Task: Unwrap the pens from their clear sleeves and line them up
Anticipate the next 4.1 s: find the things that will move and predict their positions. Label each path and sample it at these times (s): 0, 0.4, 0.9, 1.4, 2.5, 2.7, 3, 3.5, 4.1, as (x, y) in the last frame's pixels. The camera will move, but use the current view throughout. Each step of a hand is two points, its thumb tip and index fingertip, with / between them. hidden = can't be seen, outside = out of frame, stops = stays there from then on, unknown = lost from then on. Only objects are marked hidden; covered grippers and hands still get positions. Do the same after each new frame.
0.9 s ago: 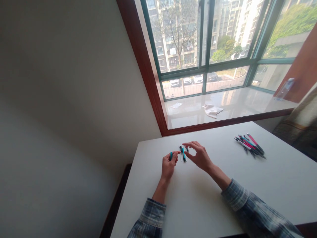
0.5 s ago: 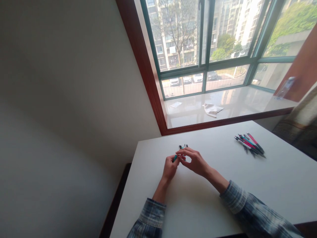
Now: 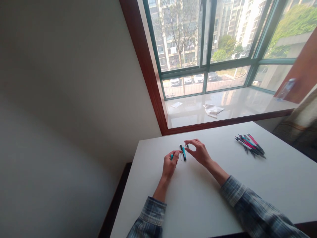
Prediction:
right hand: (186, 148)/(184, 142) (187, 148)/(185, 143) (189, 149)/(187, 150) (187, 149)/(185, 149) (192, 152)/(186, 143) (191, 152)/(186, 145) (191, 152)/(186, 144) (188, 150)/(184, 149) (192, 152)/(186, 143)

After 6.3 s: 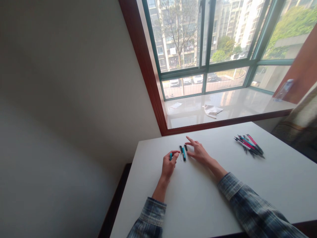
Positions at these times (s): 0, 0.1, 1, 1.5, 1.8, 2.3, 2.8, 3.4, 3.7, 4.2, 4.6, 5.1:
teal pen barrel: (171, 156) (171, 156) (173, 157) (179, 152) (178, 153) (185, 151) (194, 144) (189, 156) stops
left hand: (179, 153)/(181, 152) (179, 152)/(180, 152) (170, 150)/(178, 149) (174, 151)/(172, 146) (174, 152)/(172, 149) (181, 155)/(180, 154) (179, 155)/(178, 154) (178, 155)/(176, 154) (179, 155)/(177, 154) (179, 155)/(178, 154) stops
right hand: (189, 152)/(185, 136) (189, 152)/(185, 136) (180, 163)/(183, 161) (184, 158)/(185, 157) (184, 157)/(185, 156) (191, 150)/(190, 146) (196, 148)/(198, 147) (194, 159)/(191, 155) (193, 161)/(187, 159) (193, 159)/(189, 156) (192, 160)/(188, 155) (191, 157)/(188, 153)

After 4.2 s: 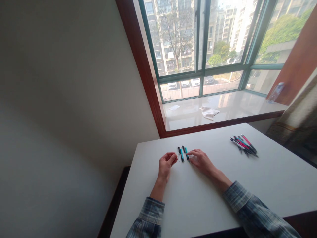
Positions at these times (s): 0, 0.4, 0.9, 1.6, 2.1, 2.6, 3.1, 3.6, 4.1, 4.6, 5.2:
right hand: (190, 159)/(186, 156) (189, 159)/(185, 155) (188, 156)/(185, 153) (184, 151)/(184, 152) (197, 158)/(195, 160) (204, 172)/(203, 176) (188, 146)/(189, 147) (183, 149)/(182, 150) (183, 150)/(182, 151) (183, 150)/(182, 151) (195, 150)/(194, 151)

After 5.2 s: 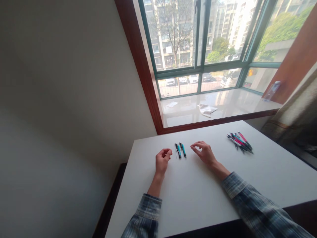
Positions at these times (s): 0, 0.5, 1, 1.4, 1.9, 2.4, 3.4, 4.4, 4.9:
teal pen with refill: hidden hidden hidden (245, 133) (188, 155) (184, 151) (183, 150) (182, 150) (181, 151)
left hand: (172, 150)/(172, 151) (176, 153)/(175, 156) (172, 156)/(171, 159) (172, 156)/(170, 160) (176, 158)/(174, 158) (185, 154)/(186, 152) (182, 150)/(184, 150) (183, 150)/(183, 151) (181, 149)/(184, 155)
right hand: (193, 147)/(191, 148) (249, 140)/(248, 142) (249, 143)/(249, 144) (249, 138)/(251, 139) (194, 145)/(193, 145) (192, 147)/(191, 147) (191, 141)/(196, 151) (191, 141)/(194, 147) (191, 142)/(189, 142)

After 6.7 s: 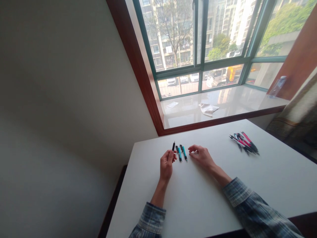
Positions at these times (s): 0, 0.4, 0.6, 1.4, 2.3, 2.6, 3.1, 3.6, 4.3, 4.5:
teal pen with refill: (172, 153) (170, 155) (169, 156) (168, 156) (173, 157) (179, 160) stops
black pen grip section: (173, 146) (171, 147) (170, 147) (169, 148) (178, 150) (185, 157) (188, 157) (187, 156) stops
small silver pen tip: (190, 153) (190, 156) (188, 156) (182, 146) (184, 145) stops
left hand: (173, 151)/(177, 153) (171, 152)/(175, 155) (170, 152)/(174, 155) (168, 153)/(172, 155) (177, 156)/(177, 156) (185, 159)/(185, 158) (187, 159)/(187, 160) (186, 158)/(188, 161) stops
right hand: (191, 153)/(188, 151) (192, 156)/(188, 152) (191, 156)/(188, 153) (185, 147)/(182, 145) (190, 152)/(193, 153) (186, 153)/(196, 158) (187, 152)/(197, 157) (187, 152)/(193, 157) (189, 152)/(186, 146) (188, 152)/(187, 145)

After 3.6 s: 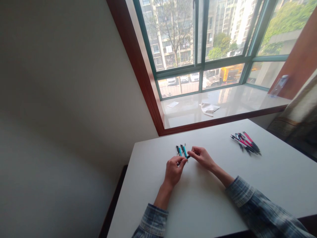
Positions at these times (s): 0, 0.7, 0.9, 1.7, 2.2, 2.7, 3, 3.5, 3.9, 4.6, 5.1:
teal pen with refill: (182, 161) (182, 161) (182, 161) (182, 161) (182, 161) (182, 161) (183, 161) (178, 157) (177, 157) stops
black pen grip section: (188, 157) (188, 155) (187, 155) (188, 153) (188, 153) (189, 152) (193, 148) (195, 153) (196, 154) (187, 147) (187, 147)
left hand: (187, 159)/(189, 162) (186, 158)/(189, 162) (186, 158)/(189, 161) (186, 157)/(189, 161) (186, 157)/(189, 162) (186, 158)/(189, 163) (186, 159)/(188, 165) (180, 153)/(182, 155) (178, 153)/(182, 155) stops
right hand: (188, 152)/(194, 157) (190, 153)/(187, 147) (189, 152)/(188, 146) (190, 151)/(188, 144) (190, 151)/(188, 144) (191, 152)/(189, 143) (196, 146)/(194, 138) (194, 149)/(193, 148) (197, 158)/(191, 150) (189, 152)/(186, 137) (189, 151)/(186, 137)

